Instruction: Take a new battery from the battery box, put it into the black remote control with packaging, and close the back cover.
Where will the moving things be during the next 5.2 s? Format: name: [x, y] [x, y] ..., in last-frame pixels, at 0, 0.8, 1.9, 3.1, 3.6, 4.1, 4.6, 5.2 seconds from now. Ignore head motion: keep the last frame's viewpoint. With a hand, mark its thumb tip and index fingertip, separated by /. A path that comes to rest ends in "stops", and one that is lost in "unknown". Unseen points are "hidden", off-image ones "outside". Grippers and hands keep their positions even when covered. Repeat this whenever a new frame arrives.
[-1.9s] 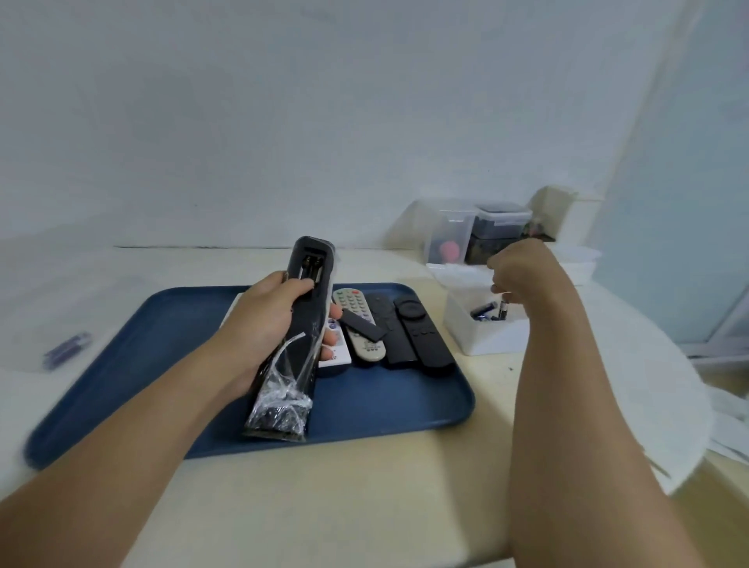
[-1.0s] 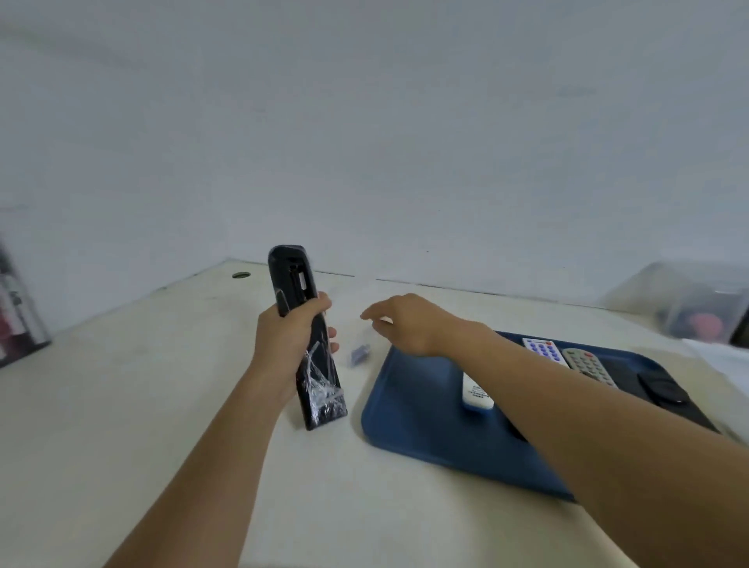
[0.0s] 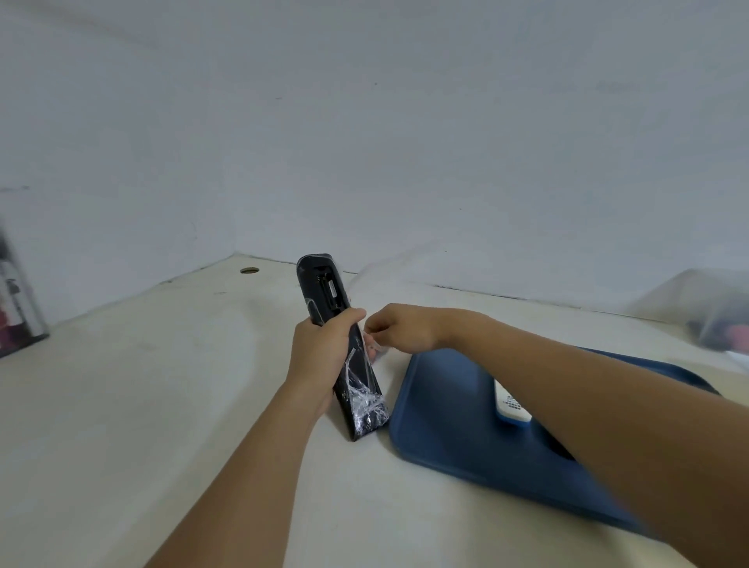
black remote in plastic wrap: [343, 348] [334, 333] [605, 409] [609, 384] [624, 397] [611, 400] [603, 390] [609, 393]
blue-purple battery: [411, 335] [495, 320] [624, 336] hidden [643, 317] [628, 314] [615, 311] [622, 312]
blue-purple battery: [415, 339] [502, 325] [634, 342] hidden hidden [655, 351] [692, 299] [704, 316]
left hand: [364, 312]/[358, 312] [310, 276]/[349, 293] [617, 330]/[650, 369] [631, 315]/[621, 322] [660, 343]/[648, 335] [633, 336]/[639, 342] [624, 319]/[628, 334] [631, 321]/[630, 339]
right hand: [372, 336]/[382, 349] [478, 301]/[482, 314] [620, 314]/[635, 321] [624, 331]/[620, 330] [637, 333]/[633, 339] [624, 318]/[632, 333] [663, 296]/[658, 281] [697, 276]/[688, 276]

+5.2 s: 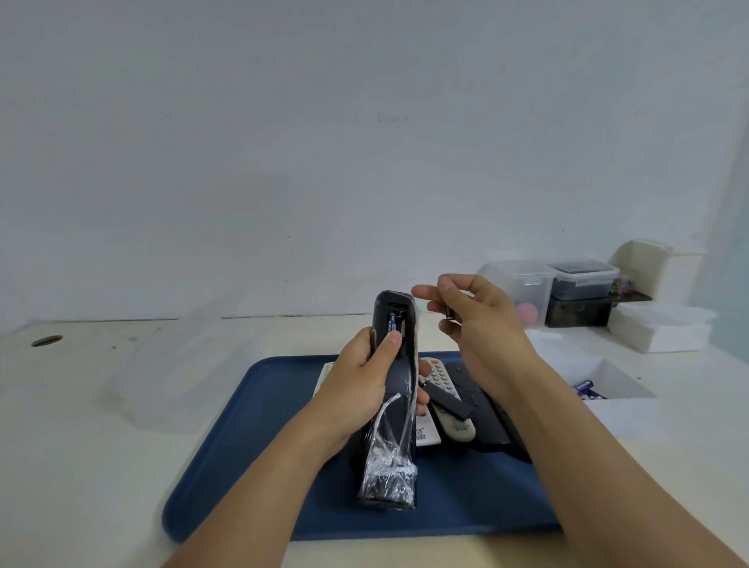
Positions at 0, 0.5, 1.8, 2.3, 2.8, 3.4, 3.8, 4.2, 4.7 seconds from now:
black remote in plastic wrap: [392, 401] [389, 401] [390, 399] [347, 374] [324, 376] [346, 392] [359, 387] [360, 385] [368, 380]
black battery cover: [448, 401] [448, 401] [448, 401] [449, 402] [450, 404] [415, 337] [404, 326] [376, 334] [389, 320]
blue-purple battery: [392, 322] [392, 321] hidden [340, 306] [309, 311] [347, 329] [365, 321] [360, 317] [362, 313]
blue-purple battery: [451, 313] [433, 318] [393, 332] [346, 309] [317, 310] [355, 328] [372, 321] [370, 316] [368, 312]
left hand: [398, 329]/[407, 344] [397, 331]/[408, 344] [381, 330]/[402, 343] [339, 310]/[358, 327] [322, 316]/[330, 324] [340, 333]/[377, 355] [379, 335]/[380, 335] [392, 335]/[385, 331] [384, 321]/[386, 325]
right hand: [442, 279]/[437, 280] [423, 293]/[419, 292] [391, 312]/[390, 303] [365, 321]/[348, 296] [410, 391]/[423, 368] [421, 314]/[409, 299] [421, 318]/[409, 308] [392, 327]/[392, 327] [394, 319]/[391, 345]

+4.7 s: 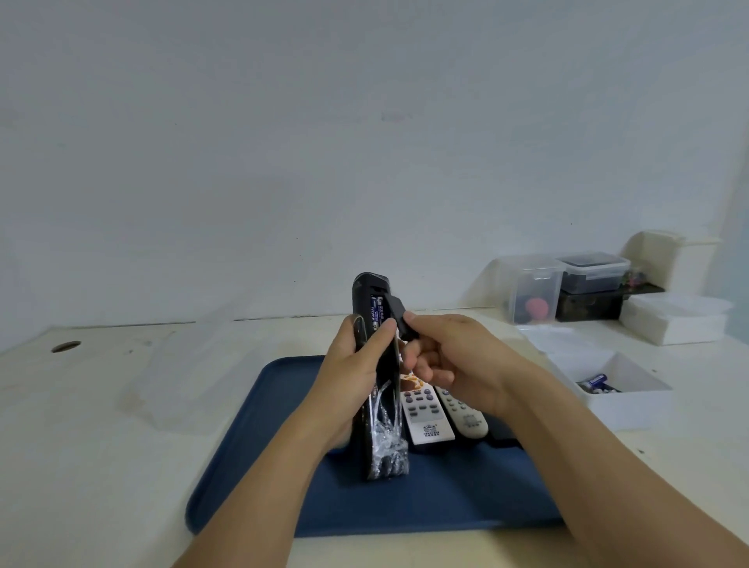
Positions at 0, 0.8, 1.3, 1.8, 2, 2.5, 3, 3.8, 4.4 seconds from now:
black remote in plastic wrap: [380, 377] [394, 392] [392, 397] [397, 395] [399, 395] [399, 391] [372, 357] [378, 302] [297, 407]
black battery cover: [400, 317] [408, 322] [406, 323] [414, 321] [414, 322] [413, 318] [400, 291] hidden hidden
white remote with green buttons: hidden hidden hidden hidden hidden hidden hidden [340, 393] [347, 408]
left hand: [396, 319]/[397, 323] [426, 344]/[416, 346] [408, 341]/[414, 344] [423, 353]/[394, 294] [426, 365]/[395, 300] [421, 347]/[403, 303] [388, 312]/[393, 291] [340, 368]/[333, 387] [298, 342]/[289, 374]
right hand: [405, 316]/[403, 343] [405, 307]/[418, 362] [403, 306]/[410, 330] [392, 325]/[401, 298] [387, 343]/[401, 295] [392, 328]/[403, 292] [405, 293]/[397, 293] [401, 294]/[411, 297] [305, 425]/[299, 406]

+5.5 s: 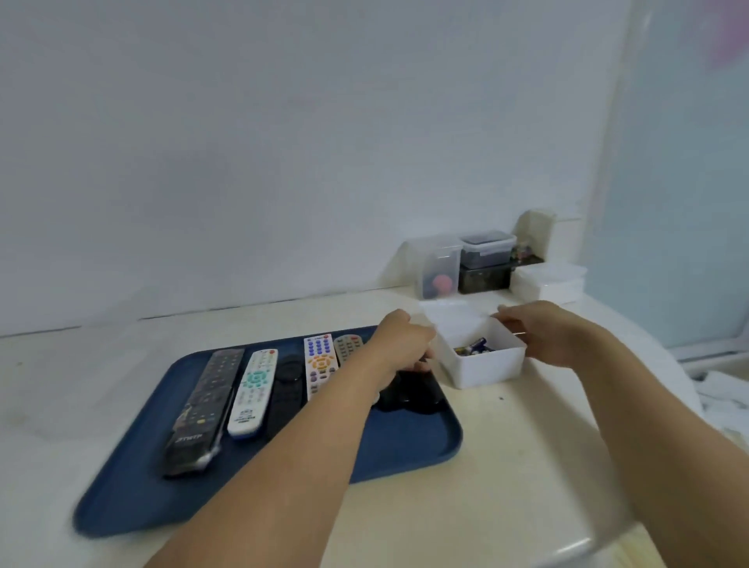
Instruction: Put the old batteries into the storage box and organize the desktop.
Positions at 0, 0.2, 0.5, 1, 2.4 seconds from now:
left hand: [431, 331]/[417, 320] [427, 339]/[422, 322] [471, 313]/[467, 331] [461, 354]/[467, 326] [9, 423]/[42, 366]
right hand: [497, 315]/[490, 329] [490, 330]/[473, 316] [498, 294]/[492, 329] [467, 363]/[455, 317] [161, 362]/[131, 340]

